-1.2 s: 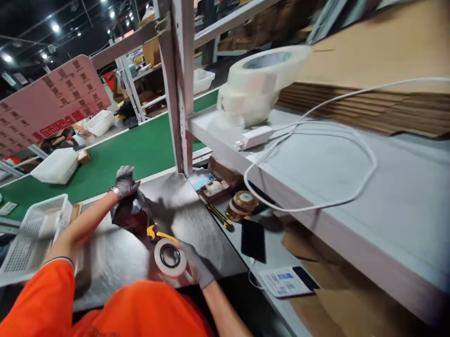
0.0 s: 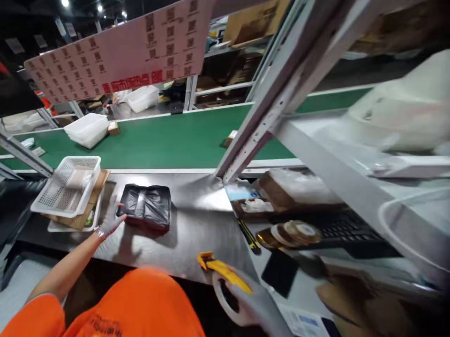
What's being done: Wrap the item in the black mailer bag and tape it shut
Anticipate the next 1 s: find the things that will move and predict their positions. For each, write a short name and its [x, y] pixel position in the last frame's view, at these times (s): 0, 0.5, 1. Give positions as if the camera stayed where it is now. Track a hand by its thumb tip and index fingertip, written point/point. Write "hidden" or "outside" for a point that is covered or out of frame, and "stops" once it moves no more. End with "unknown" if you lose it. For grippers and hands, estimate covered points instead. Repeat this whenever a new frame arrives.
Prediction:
black mailer bag parcel: [146, 207] [154, 213] [161, 218]
yellow tape dispenser with tape roll: hidden [198, 245] [178, 248]
left hand: [127, 212]/[124, 207] [138, 202]/[137, 202] [160, 214]/[165, 228]

